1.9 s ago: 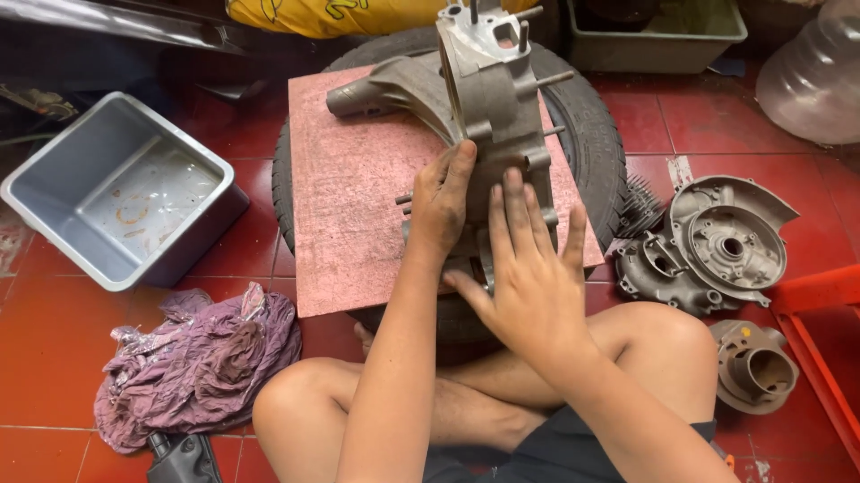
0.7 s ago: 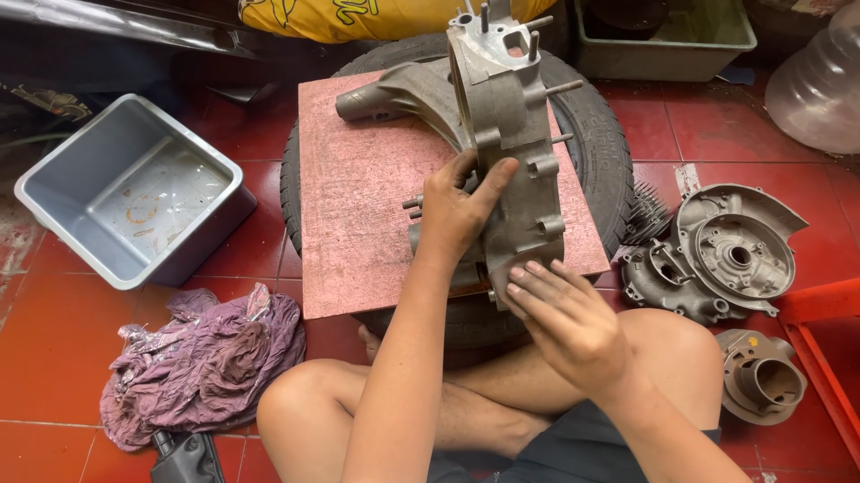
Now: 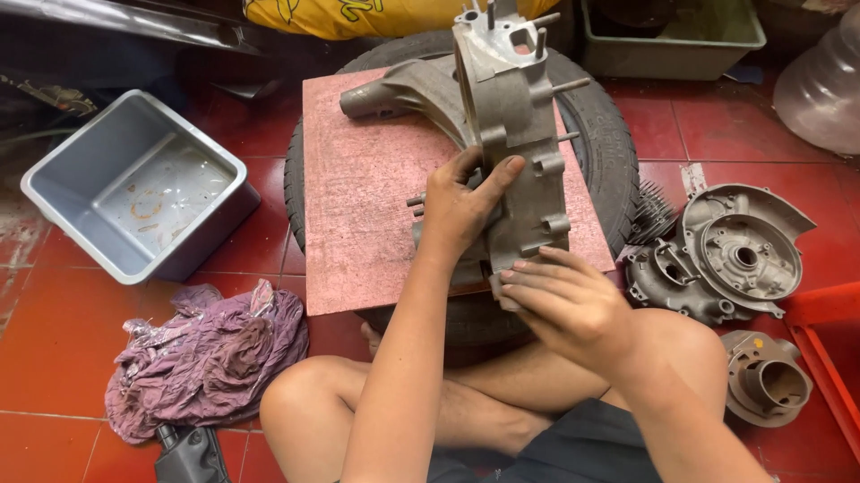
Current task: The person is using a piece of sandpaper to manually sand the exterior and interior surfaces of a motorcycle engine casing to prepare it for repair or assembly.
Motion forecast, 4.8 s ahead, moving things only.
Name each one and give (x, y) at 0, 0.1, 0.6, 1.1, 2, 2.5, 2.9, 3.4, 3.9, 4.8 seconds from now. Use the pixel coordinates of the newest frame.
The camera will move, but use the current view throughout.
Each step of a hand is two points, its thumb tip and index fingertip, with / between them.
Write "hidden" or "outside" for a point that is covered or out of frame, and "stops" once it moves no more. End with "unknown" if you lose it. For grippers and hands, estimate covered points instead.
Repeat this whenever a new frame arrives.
piece of dark brown sandpaper: (515, 284) (535, 268) (514, 281) (542, 252) (508, 288) (547, 292) (574, 289) (568, 279) (544, 269) (548, 278)
left hand: (528, 162)/(505, 178) (525, 161)/(503, 177) (524, 163)/(504, 177) (519, 166)/(506, 167) (516, 166)/(505, 166) (522, 169)/(507, 172) (546, 184)/(517, 155) (546, 180)/(519, 154) (552, 175)/(518, 171) (549, 172)/(515, 170)
right hand: (510, 298)/(504, 290) (527, 281)/(521, 272) (502, 306)/(493, 292) (555, 270)/(557, 256) (508, 318)/(498, 299) (558, 307)/(563, 285) (576, 308)/(587, 289) (574, 288)/(585, 271) (545, 287)/(541, 276) (555, 291)/(546, 287)

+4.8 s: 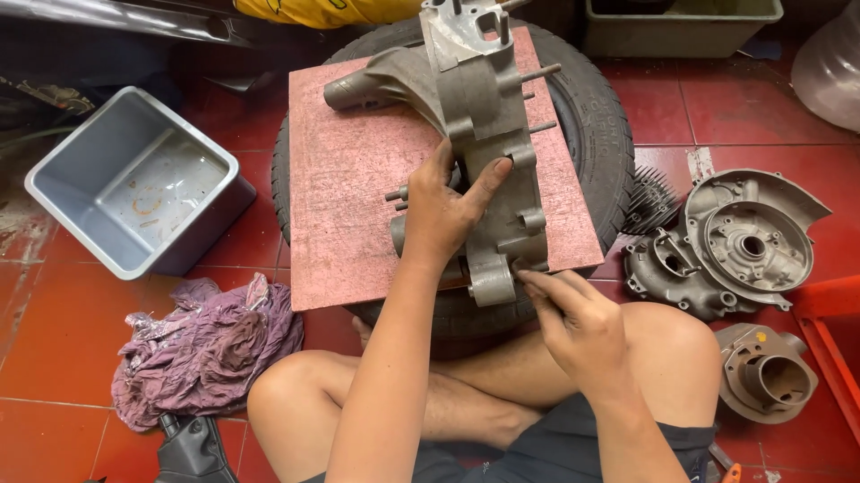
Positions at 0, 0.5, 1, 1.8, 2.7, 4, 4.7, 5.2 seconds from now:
piece of dark brown sandpaper: (521, 271) (515, 259) (526, 265) (501, 255) (460, 248) (445, 158) (446, 164) (456, 207)
left hand: (515, 159)/(482, 158) (519, 156)/(482, 157) (514, 162)/(480, 159) (459, 150)/(468, 145) (465, 147)/(477, 157) (396, 182)/(414, 166) (397, 188)/(422, 168) (402, 189)/(433, 175)
right hand: (529, 285)/(517, 281) (520, 267)/(508, 264) (527, 279)/(521, 271) (515, 265)/(493, 251) (500, 280)/(451, 250) (410, 242)/(429, 167) (421, 304)/(432, 171) (426, 343)/(443, 212)

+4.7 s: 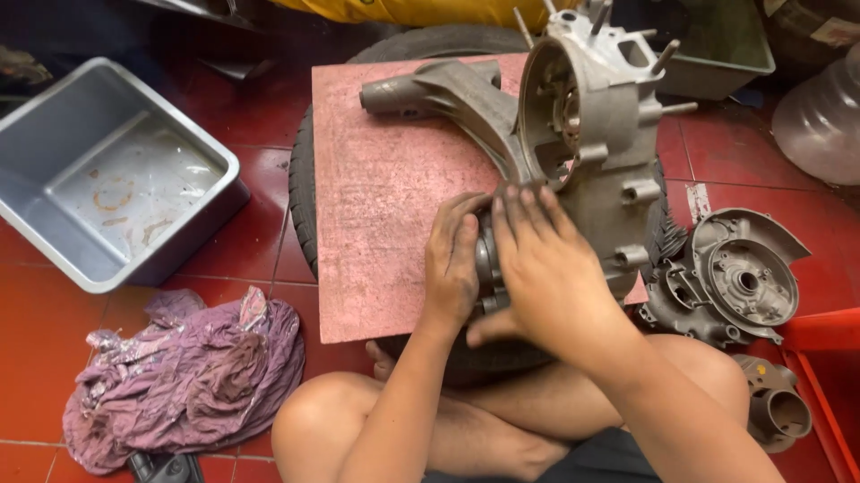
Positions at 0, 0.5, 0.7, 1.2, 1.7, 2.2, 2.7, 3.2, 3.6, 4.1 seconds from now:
piece of dark brown sandpaper: (519, 196) (527, 242) (525, 235) (525, 216) (523, 247) (521, 207) (505, 260) (508, 232) (507, 249) (516, 220)
left hand: (472, 219)/(492, 198) (481, 221)/(501, 205) (482, 220)/(501, 202) (475, 221)/(504, 202) (475, 224)/(496, 197) (467, 233)/(495, 193) (457, 234)/(494, 195) (438, 246)/(492, 198) (453, 240)/(499, 203) (466, 233)/(507, 198)
right hand: (473, 340)/(507, 202) (480, 384)/(521, 249) (478, 361)/(526, 225) (485, 358)/(505, 217) (491, 384)/(506, 251) (477, 342)/(505, 205) (475, 404)/(489, 268) (462, 356)/(486, 235) (464, 385)/(513, 260) (492, 354)/(508, 216)

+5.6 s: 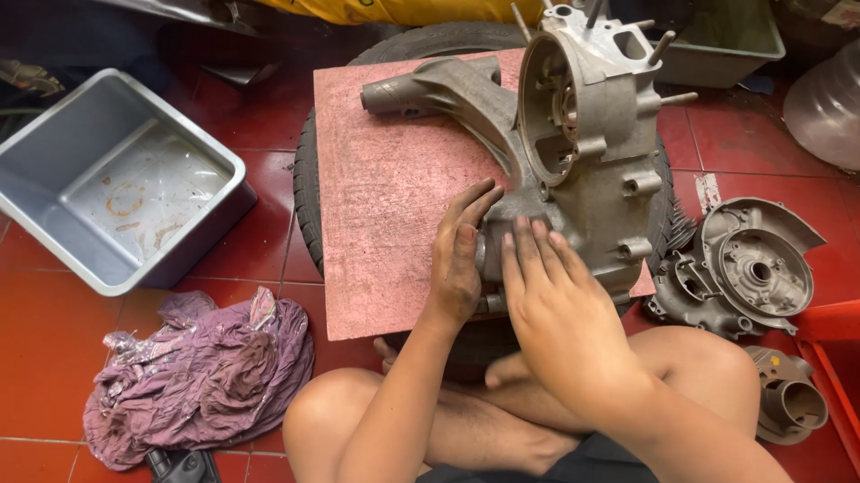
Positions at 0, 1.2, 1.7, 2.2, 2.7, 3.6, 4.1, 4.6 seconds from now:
piece of dark brown sandpaper: (511, 236) (511, 235) (517, 193) (510, 187) (503, 215) (510, 244) (512, 243) (496, 237)
left hand: (464, 225)/(503, 190) (472, 228)/(506, 195) (468, 229)/(502, 191) (468, 231)/(487, 180) (457, 228)/(481, 182) (464, 229)/(487, 185) (477, 236)/(501, 200) (442, 249)/(465, 197)
right hand: (495, 375)/(514, 236) (499, 362)/(514, 228) (494, 327)/(513, 192) (485, 337)/(504, 190) (485, 372)/(503, 223) (505, 393)/(518, 252) (501, 372)/(517, 250) (490, 353)/(506, 221)

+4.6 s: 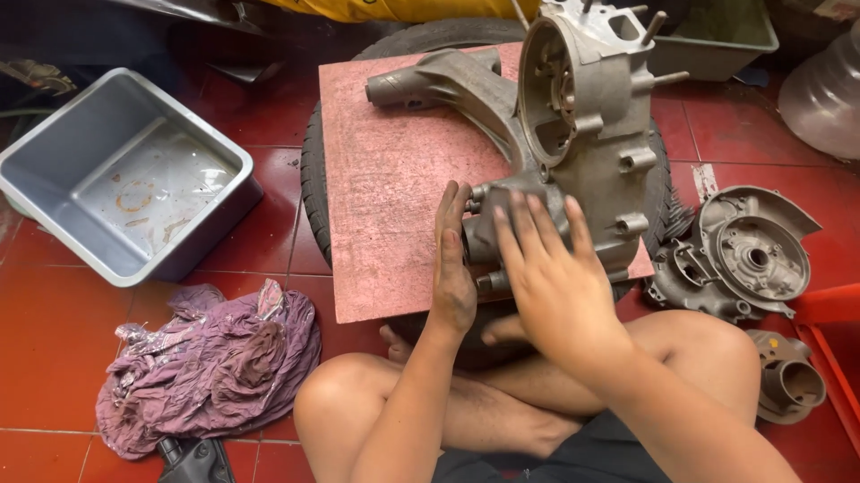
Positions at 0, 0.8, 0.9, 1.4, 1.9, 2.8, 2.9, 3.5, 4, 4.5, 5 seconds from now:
piece of dark brown sandpaper: (497, 224) (508, 237) (510, 209) (508, 224) (511, 254) (512, 280) (516, 283) (499, 243) (501, 249) (511, 258) (513, 335)
left hand: (446, 233)/(467, 186) (450, 244)/(467, 194) (456, 248)/(472, 194) (461, 251)/(470, 197) (470, 256)/(471, 199) (487, 263)/(475, 205) (484, 259)/(475, 206) (473, 266)/(461, 201) (470, 257)/(454, 201) (481, 258)/(474, 284) (471, 258)/(477, 290)
right hand: (493, 337)/(506, 208) (479, 347)/(515, 229) (485, 307)/(524, 192) (505, 281)/(508, 224) (488, 319)/(511, 256) (469, 342)/(502, 284) (467, 347)/(504, 287) (456, 307)/(486, 247) (473, 313)/(484, 249) (483, 301)/(489, 265) (515, 342)/(509, 322)

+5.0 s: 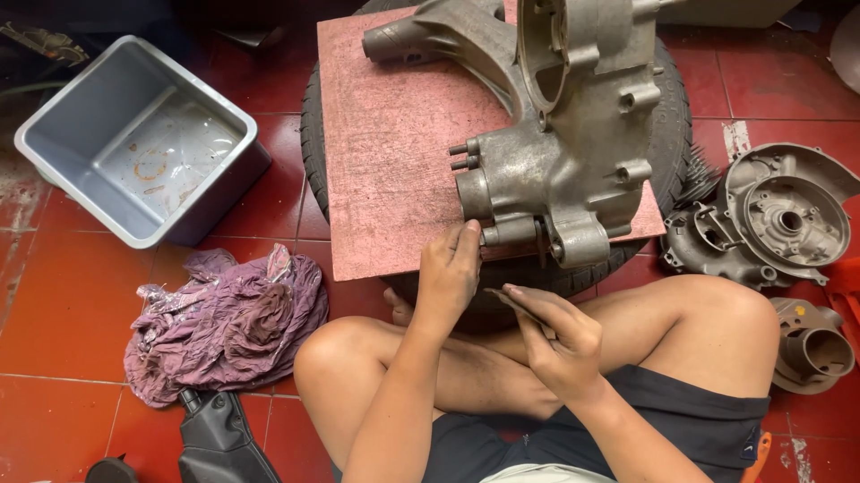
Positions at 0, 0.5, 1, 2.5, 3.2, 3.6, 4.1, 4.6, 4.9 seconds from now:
piece of dark brown sandpaper: (515, 305) (516, 273) (498, 287) (492, 241) (474, 261) (496, 250) (491, 252) (485, 251) (560, 297)
left hand: (473, 227)/(479, 260) (479, 235)/(484, 251) (471, 234)/(475, 261) (471, 234)/(477, 258) (470, 236)/(481, 250) (470, 234)/(479, 247) (469, 240)/(477, 250) (469, 252)/(477, 248) (466, 249)/(465, 243)
right hand: (517, 312)/(511, 292) (518, 294)/(517, 276) (521, 301)/(501, 277) (503, 267)/(482, 231) (494, 280)/(468, 251) (499, 288)/(484, 250) (507, 285)/(495, 251) (507, 285)/(492, 239) (588, 340)/(579, 292)

